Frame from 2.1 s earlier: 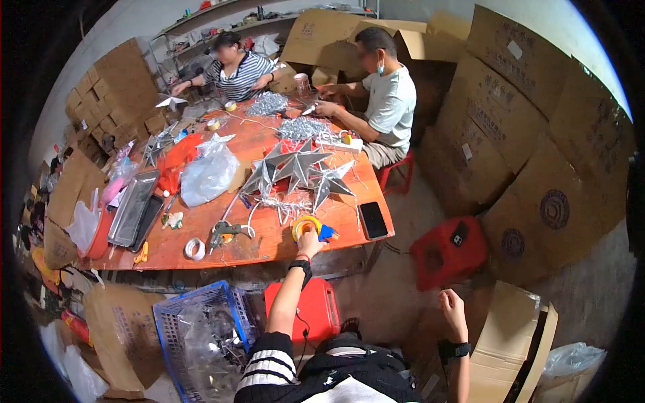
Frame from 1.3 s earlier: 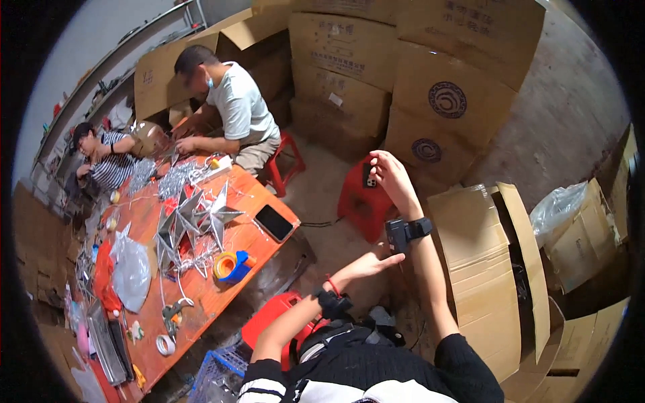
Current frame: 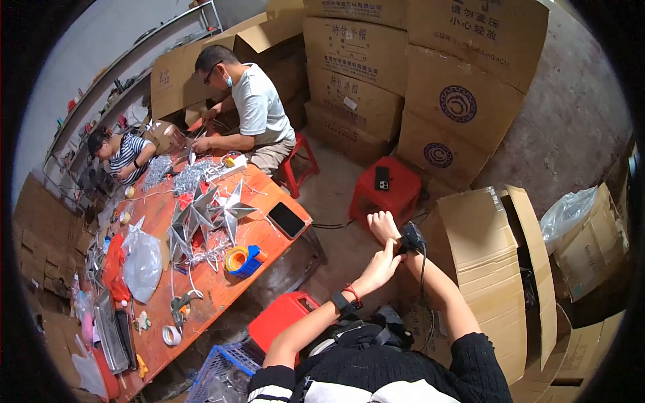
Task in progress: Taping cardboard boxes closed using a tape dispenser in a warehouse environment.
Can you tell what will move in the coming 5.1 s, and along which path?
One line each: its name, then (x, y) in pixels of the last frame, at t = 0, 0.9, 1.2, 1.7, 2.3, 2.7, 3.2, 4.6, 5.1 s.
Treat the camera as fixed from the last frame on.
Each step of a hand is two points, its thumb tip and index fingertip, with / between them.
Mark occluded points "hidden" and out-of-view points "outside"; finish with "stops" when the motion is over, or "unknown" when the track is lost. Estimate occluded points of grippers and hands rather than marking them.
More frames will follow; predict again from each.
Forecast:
blue and orange tape dispenser with yellow tape: (244, 261) (244, 261) (244, 261) (244, 261) (244, 261) (244, 261) (244, 261) (282, 236) (423, 203)
left hand: (401, 255)/(392, 245) (287, 212)/(296, 210) (251, 220)/(255, 218) (201, 239)/(216, 256) (322, 165)/(343, 184) (330, 165)/(356, 186) (356, 219)/(358, 221) (291, 245)/(289, 247) (431, 215)/(425, 214)
right hand: (372, 221)/(375, 220) (328, 266)/(321, 264) (296, 299)/(288, 289) (297, 315)/(283, 300) (305, 255)/(288, 268) (291, 269)/(280, 283) (282, 329)/(267, 329) (423, 235)/(421, 238) (544, 288)/(542, 288)

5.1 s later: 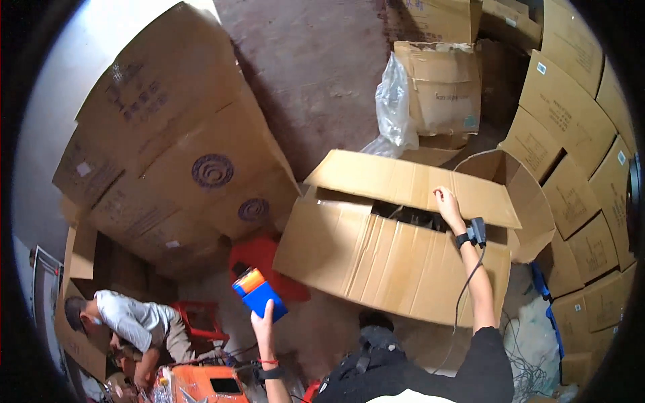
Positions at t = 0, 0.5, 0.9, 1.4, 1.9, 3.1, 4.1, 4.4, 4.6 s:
blue and orange tape dispenser with yellow tape: (259, 295) (330, 207) (372, 195) (381, 212) (390, 198) stops
large cardboard box with two top flaps: (398, 232) (397, 233) (402, 241) (397, 238) (403, 236) (406, 232) (411, 235) stops
left hand: (269, 303)/(268, 301) (340, 221)/(334, 220) (372, 212)/(370, 205) (377, 223)/(375, 210) (394, 212)/(388, 202) (393, 209)/(389, 195) (388, 215)/(383, 206) stops
right hand: (436, 192)/(435, 192) (418, 168)/(422, 167) (418, 174)/(420, 177) (418, 173)/(420, 175) (417, 174)/(420, 173) (445, 208)/(448, 197) (499, 215)/(508, 216) (504, 219)/(506, 230) (505, 218)/(508, 227)

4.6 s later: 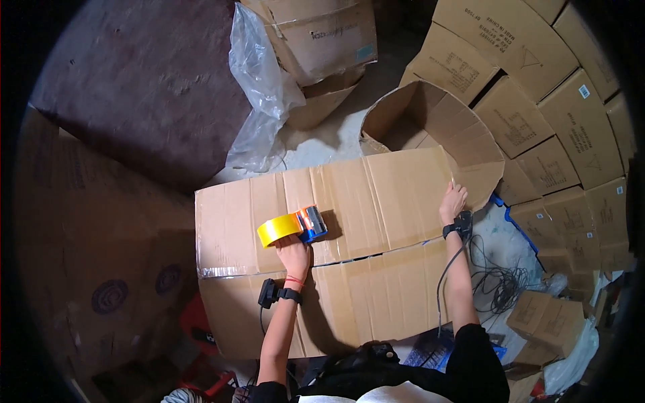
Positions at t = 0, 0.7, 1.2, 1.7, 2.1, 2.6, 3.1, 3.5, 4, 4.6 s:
blue and orange tape dispenser with yellow tape: (292, 227) (293, 230) (294, 233) (296, 231) (297, 232) (283, 217) (260, 351) (269, 399) outside (274, 390)
large cardboard box with two top flaps: (338, 257) (336, 259) (333, 260) (333, 259) (330, 257) (318, 266) stops
left hand: (302, 242)/(291, 233) (300, 245)/(292, 239) (303, 247)/(294, 239) (306, 248)/(298, 242) (308, 248)/(299, 241) (297, 236)/(289, 225) (290, 367)/(278, 350) outside/(284, 401) outside outside/(285, 389)
right hand: (449, 182)/(454, 189) (454, 194)/(455, 199) (461, 189)/(464, 188) (314, 172)/(319, 169) (317, 171)/(321, 170) (343, 180)/(338, 171) (308, 382)/(284, 376) outside outside outside

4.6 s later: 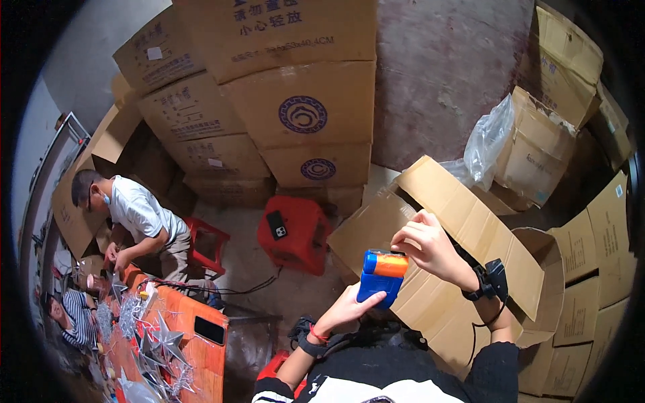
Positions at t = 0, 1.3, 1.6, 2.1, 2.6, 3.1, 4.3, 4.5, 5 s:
blue and orange tape dispenser with yellow tape: (383, 278) (426, 305) (389, 307) (420, 320) (449, 336) (362, 345) (324, 333) (331, 314) (447, 285)
left hand: (383, 297)/(383, 288) (420, 236)/(421, 243) (438, 263)/(433, 267) (455, 303)/(448, 295) (479, 303)/(486, 303) (413, 334)/(418, 342) (383, 316)/(390, 322) (390, 311)/(399, 310) (474, 265)/(471, 258)
right hand: (399, 247)/(400, 243) (416, 317)/(432, 311) (377, 323)/(397, 320) (411, 336)/(425, 333) (438, 336)/(453, 337) (357, 320)/(379, 348) (317, 310)/(338, 339) (316, 308)/(335, 323) (445, 290)/(446, 294)

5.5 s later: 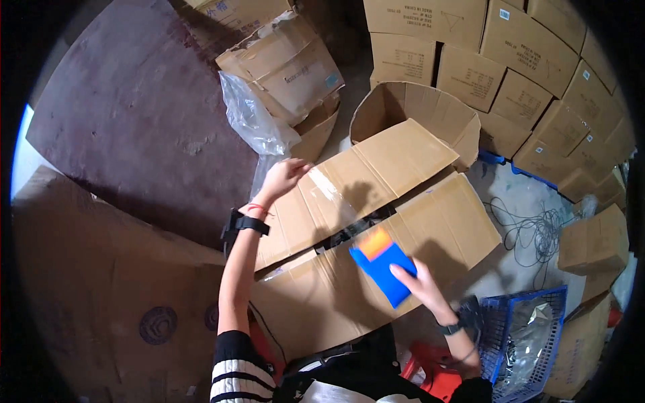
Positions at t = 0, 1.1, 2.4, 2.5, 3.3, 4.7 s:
blue and orange tape dispenser with yellow tape: (384, 265) outside outside outside (290, 355) (310, 249)
left hand: (313, 170)/(307, 171) (415, 380)/(427, 357) outside outside (262, 205)/(265, 199) (291, 177)/(292, 177)
right hand: (392, 269)/(393, 268) outside outside outside (288, 364)/(305, 349) (313, 244)/(318, 249)

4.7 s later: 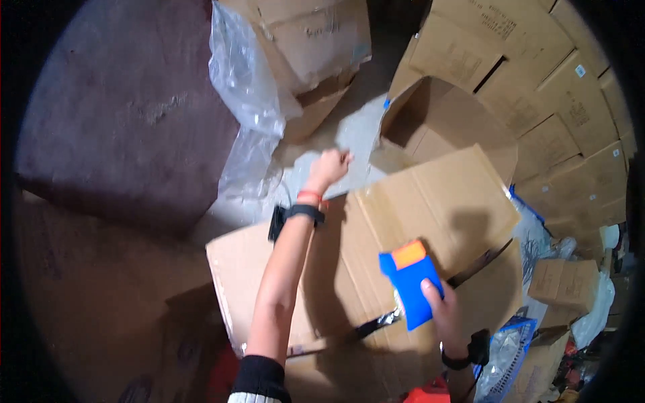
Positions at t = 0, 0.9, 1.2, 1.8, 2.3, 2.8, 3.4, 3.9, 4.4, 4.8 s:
blue and orange tape dispenser with yellow tape: (412, 283) (406, 312) (403, 319) (402, 324) (402, 310) (388, 308) (380, 292) (375, 280) (390, 297) (395, 306)
large cardboard box with two top flaps: (368, 302) (368, 302) (368, 302) (368, 302) (368, 323) (401, 296) (470, 290) (470, 290) (375, 318) (375, 321)
left hand: (354, 158)/(349, 156) (270, 181)/(261, 171) (273, 176)/(259, 171) (339, 192)/(332, 191) (345, 219)/(328, 201) (342, 215)/(344, 206) (361, 223)/(357, 210) (344, 313)/(346, 306) (366, 342)/(356, 343) (363, 336)/(353, 326)
right hand: (426, 282)/(419, 283) (424, 313)/(422, 305) (419, 323)/(417, 311) (416, 327)/(407, 321) (415, 312)/(408, 308) (399, 316)/(389, 319) (405, 295)/(388, 284) (379, 282)/(374, 276) (403, 292)/(390, 284) (405, 301)/(391, 294)

